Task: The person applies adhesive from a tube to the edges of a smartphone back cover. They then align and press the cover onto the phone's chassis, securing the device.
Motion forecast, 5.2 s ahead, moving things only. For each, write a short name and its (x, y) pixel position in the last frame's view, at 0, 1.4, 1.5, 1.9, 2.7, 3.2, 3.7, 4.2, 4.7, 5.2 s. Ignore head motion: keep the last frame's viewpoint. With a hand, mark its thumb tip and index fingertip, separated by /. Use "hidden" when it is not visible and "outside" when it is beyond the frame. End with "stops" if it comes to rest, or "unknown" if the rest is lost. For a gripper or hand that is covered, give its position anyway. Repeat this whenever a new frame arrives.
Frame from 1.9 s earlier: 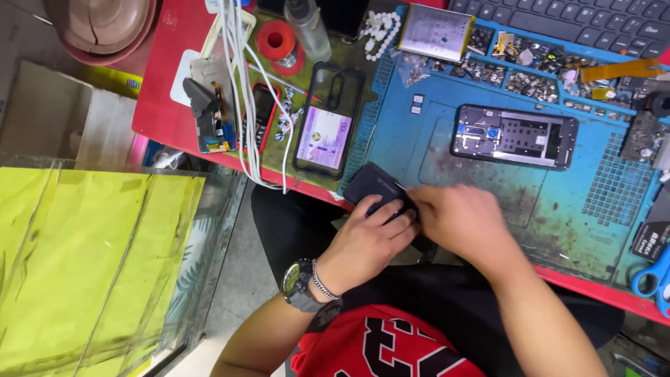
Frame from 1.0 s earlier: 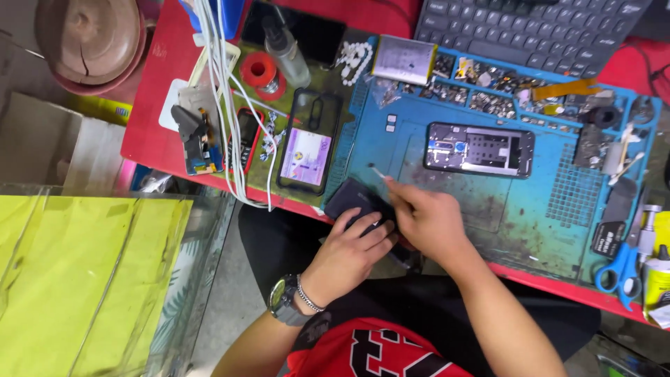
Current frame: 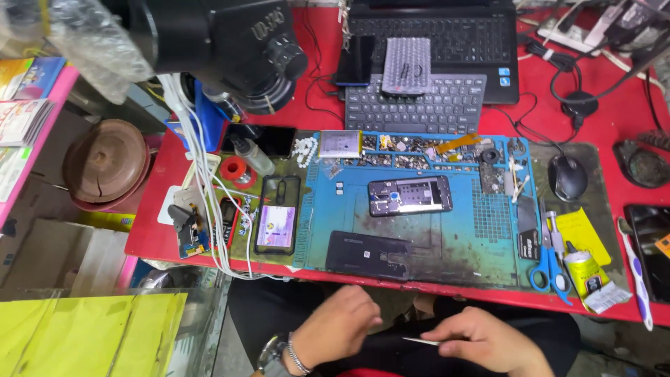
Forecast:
black phone back cover: (367, 257) (381, 273) (384, 282) (395, 307) (394, 335) (391, 345) (384, 338) (399, 338) (400, 336) (430, 344)
thin metal scraping tool: (431, 341) (492, 238) stops
left hand: (380, 319)/(371, 321) (364, 257)/(365, 262) (368, 268)/(371, 268) (378, 293)/(379, 294) (397, 307)/(389, 315) (383, 295)/(367, 321) (353, 277)/(357, 307) (376, 298)/(370, 304) (366, 268)/(355, 292) (391, 215)/(388, 181)
right hand: (438, 350)/(423, 340) (502, 251)/(513, 239) (489, 260)/(498, 247) (426, 285)/(430, 269) (409, 302)/(403, 320) (413, 292)/(428, 322) (391, 317)/(412, 331) (401, 314)/(402, 321) (404, 330)/(395, 312) (438, 341)/(429, 324)

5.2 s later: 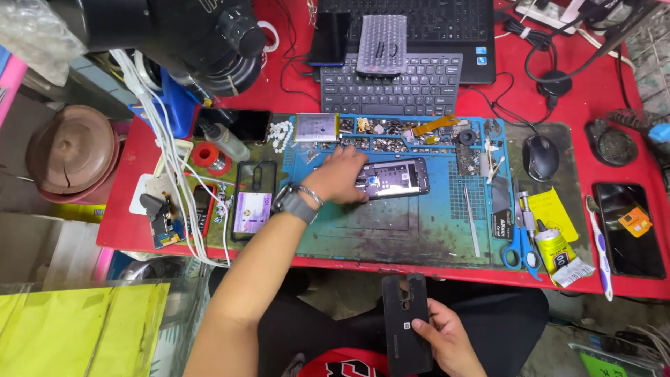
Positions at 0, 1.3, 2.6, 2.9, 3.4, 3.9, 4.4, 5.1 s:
black phone back cover: (406, 324) (438, 283) (447, 229) stops
open smartphone chassis: (390, 179) (382, 221) stops
left hand: (367, 200)/(365, 165) (376, 247)/(370, 201) (358, 250)/(365, 206) (357, 250)/(364, 207) (373, 248)/(366, 204) (375, 245)/(363, 205) (376, 245)/(364, 206) (371, 250)/(362, 208)
right hand: (413, 321)/(406, 304) (445, 283)/(444, 265) (442, 286)/(447, 266) (442, 289)/(446, 268) (444, 290)/(449, 269) (439, 292)/(443, 271) stops

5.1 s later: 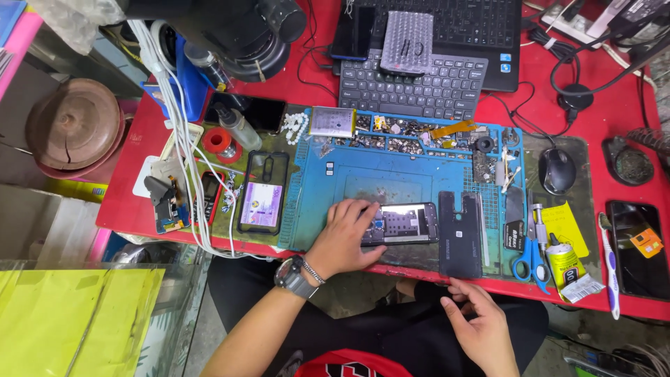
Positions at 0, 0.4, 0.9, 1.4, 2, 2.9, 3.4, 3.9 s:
yellow adhesive tube: (568, 271) (568, 271) (568, 271) (568, 271) (608, 284) (397, 300) (412, 321) (422, 325)
small black tube cap: (554, 239) (554, 239) (554, 239) (564, 242) (575, 245) hidden hidden (383, 314)
left hand: (383, 250)/(377, 207) (352, 249)/(342, 211) (273, 219)/(260, 241) (266, 226)/(257, 249) (338, 258)/(326, 269) (394, 316)/(396, 288) (379, 320)/(383, 307) (387, 325)/(397, 309)
right hand: (446, 300)/(450, 280) (444, 297)/(447, 277) (437, 294)/(442, 277) (460, 299)/(459, 285) (632, 311)/(653, 297) (408, 311)/(414, 314) (424, 330)/(419, 342) (426, 334)/(411, 336)

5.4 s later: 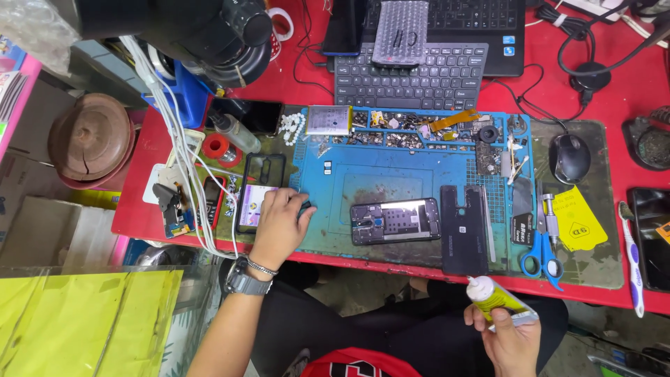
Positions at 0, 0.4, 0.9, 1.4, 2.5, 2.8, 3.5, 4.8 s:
black phone back cover: (463, 229) (463, 229) (467, 233) (457, 229) (434, 272) (425, 270) (421, 272) (382, 285)
yellow adhesive tube: (499, 303) (516, 304) (511, 295) (508, 290) (466, 314) (455, 314) (460, 306) (405, 302)
left hand: (313, 210)/(306, 195) (408, 232)/(398, 212) (470, 237)/(453, 189) (454, 196)/(452, 186) (426, 255)/(417, 247) (409, 229)/(385, 247) (380, 231)/(394, 218) (337, 253)/(420, 243)
right hand: (496, 308)/(484, 294) (517, 310)/(499, 301) (515, 298)/(502, 277) (510, 291)/(500, 271) (462, 320)/(464, 311) (452, 320)/(454, 315) (458, 310)/(454, 287) (390, 308)/(397, 300)

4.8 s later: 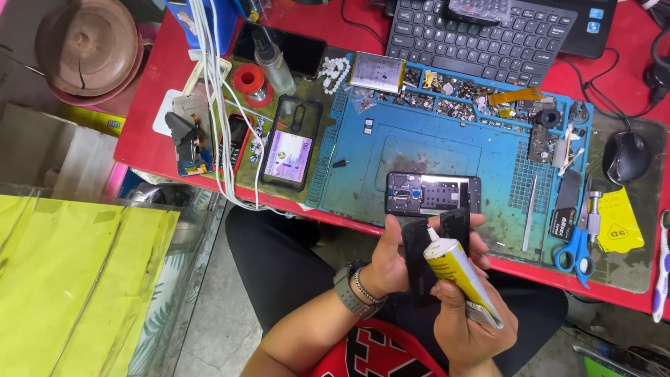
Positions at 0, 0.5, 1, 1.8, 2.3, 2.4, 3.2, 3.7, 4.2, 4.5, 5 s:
yellow adhesive tube: (460, 278) (458, 282) (457, 280) (450, 280) (452, 279) (451, 280) (443, 280) stops
left hand: (390, 217)/(481, 219) (393, 219)/(484, 222) (395, 220)/(484, 224) (399, 219)/(487, 224) (396, 219)/(486, 223) (396, 219)/(486, 223) (399, 218)/(488, 226) (399, 217)/(487, 225) (402, 215)/(486, 226) (403, 218)/(486, 232) (404, 215)/(487, 232)
right hand: (446, 282)/(447, 274) (440, 286)/(447, 285) (444, 283)/(443, 288) (437, 284)/(442, 289) (439, 284)/(445, 286) (438, 284)/(442, 291) (432, 285)/(441, 284) (432, 285)/(441, 284) (432, 285)/(438, 283) (433, 286)/(438, 288) (433, 286)/(439, 289)

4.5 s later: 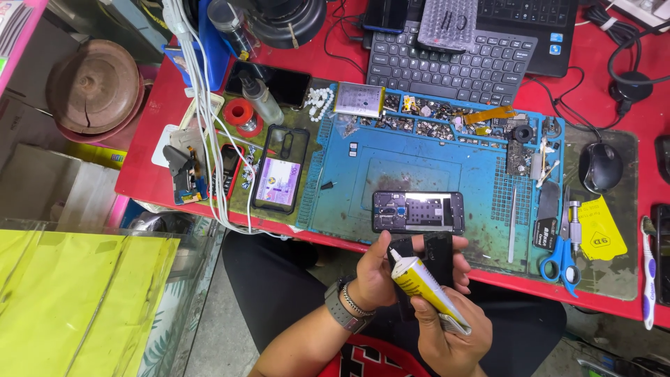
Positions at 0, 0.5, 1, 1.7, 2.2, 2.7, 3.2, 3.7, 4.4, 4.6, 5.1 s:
black phone back cover: (423, 278) (421, 275) (418, 272) (412, 262) (409, 259) (405, 255) (401, 253) (398, 249) (393, 243) (391, 240) (385, 231)
yellow adhesive tube: (426, 291) (425, 293) (423, 292) (419, 291) (418, 294) (417, 297) (416, 298) (416, 301) stops
left hand: (385, 234)/(465, 244) (385, 231)/(465, 243) (381, 225)/(462, 240) (374, 213)/(455, 227) (369, 210)/(452, 223) (365, 206)/(448, 218) (360, 206)/(444, 213) (356, 202)/(441, 207) (348, 194)/(436, 202) (345, 191)/(432, 197) (337, 183)/(421, 186)
right hand: (416, 298)/(422, 300) (416, 298)/(423, 302) (415, 299)/(422, 300) (411, 298)/(418, 304) (410, 301)/(416, 305) (408, 304)/(416, 308) (407, 305)/(413, 311) (407, 306)/(418, 318) (406, 311)/(416, 316) stops

